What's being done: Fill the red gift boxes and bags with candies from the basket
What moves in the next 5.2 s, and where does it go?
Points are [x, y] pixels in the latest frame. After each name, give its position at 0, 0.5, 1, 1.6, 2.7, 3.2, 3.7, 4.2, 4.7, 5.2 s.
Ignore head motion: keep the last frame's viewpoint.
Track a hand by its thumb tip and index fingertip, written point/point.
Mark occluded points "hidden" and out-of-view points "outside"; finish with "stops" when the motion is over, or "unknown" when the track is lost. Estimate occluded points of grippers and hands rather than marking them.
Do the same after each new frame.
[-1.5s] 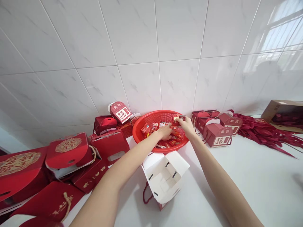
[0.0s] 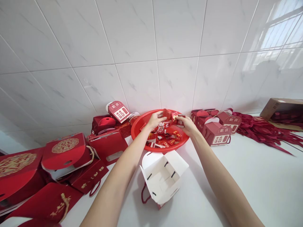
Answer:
bunch of red wrapped candies: [175, 115] [177, 115] [176, 116] [174, 117] [172, 121] [172, 120] [173, 120] [174, 119] stops
left hand: [169, 118]/[167, 112] [165, 121]/[165, 119] [169, 143]/[170, 142] [173, 146]/[177, 146] [170, 117]/[165, 122] [152, 118]/[154, 120] [155, 133]/[155, 130] [161, 119]/[162, 118] [159, 118]/[160, 120] [161, 132]/[160, 129]

